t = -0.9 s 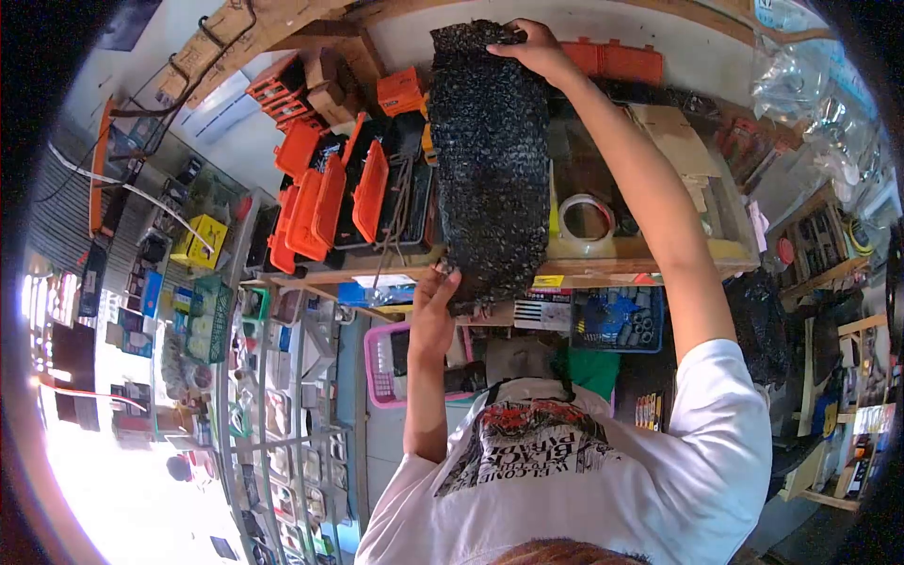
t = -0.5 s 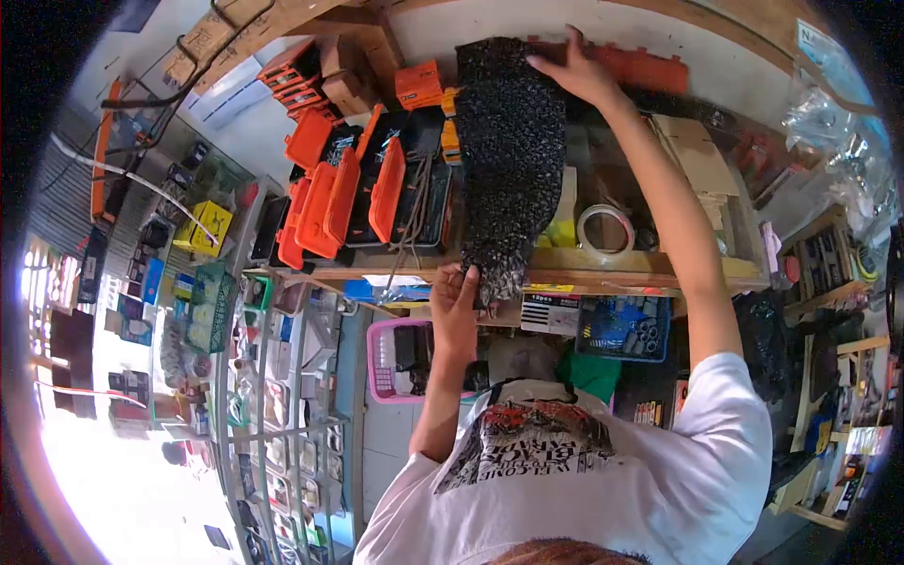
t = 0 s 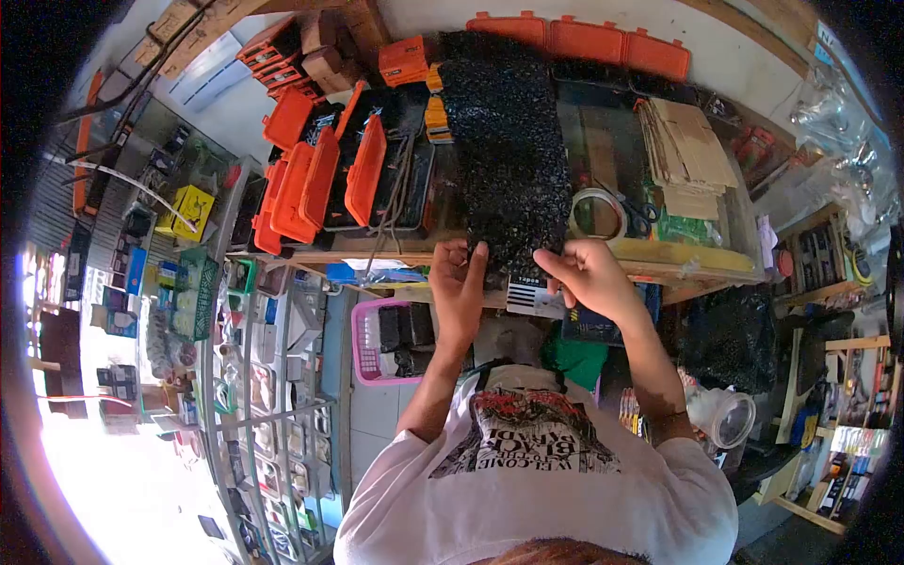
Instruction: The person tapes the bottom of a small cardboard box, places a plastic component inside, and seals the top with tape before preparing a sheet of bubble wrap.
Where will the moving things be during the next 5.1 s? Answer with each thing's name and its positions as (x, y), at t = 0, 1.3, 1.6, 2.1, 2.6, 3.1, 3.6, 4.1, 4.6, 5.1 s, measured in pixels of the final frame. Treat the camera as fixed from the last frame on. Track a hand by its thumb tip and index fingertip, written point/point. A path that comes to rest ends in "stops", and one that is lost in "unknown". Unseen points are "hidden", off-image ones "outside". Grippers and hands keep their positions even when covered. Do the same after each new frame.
black bubble wrap sheet: (508, 155) (507, 173) (508, 171) (510, 171) (511, 174) (516, 176) (524, 182) (527, 185) (520, 194) (523, 193)
left hand: (481, 245)/(470, 248) (493, 264)/(468, 247) (503, 267)/(476, 244) (505, 272)/(480, 246) (507, 271)/(479, 246) (510, 272)/(483, 248) (512, 275)/(486, 252) (513, 288)/(498, 270) (531, 310)/(500, 271) (533, 312)/(502, 279)
right hand: (539, 258)/(560, 284) (571, 253)/(582, 244) (520, 297)/(526, 279) (520, 298)/(524, 288) (529, 292)/(527, 282) (536, 293)/(530, 292) (541, 305)/(541, 307) (546, 313)/(548, 318) (543, 325)/(536, 331) (552, 331)/(541, 336)

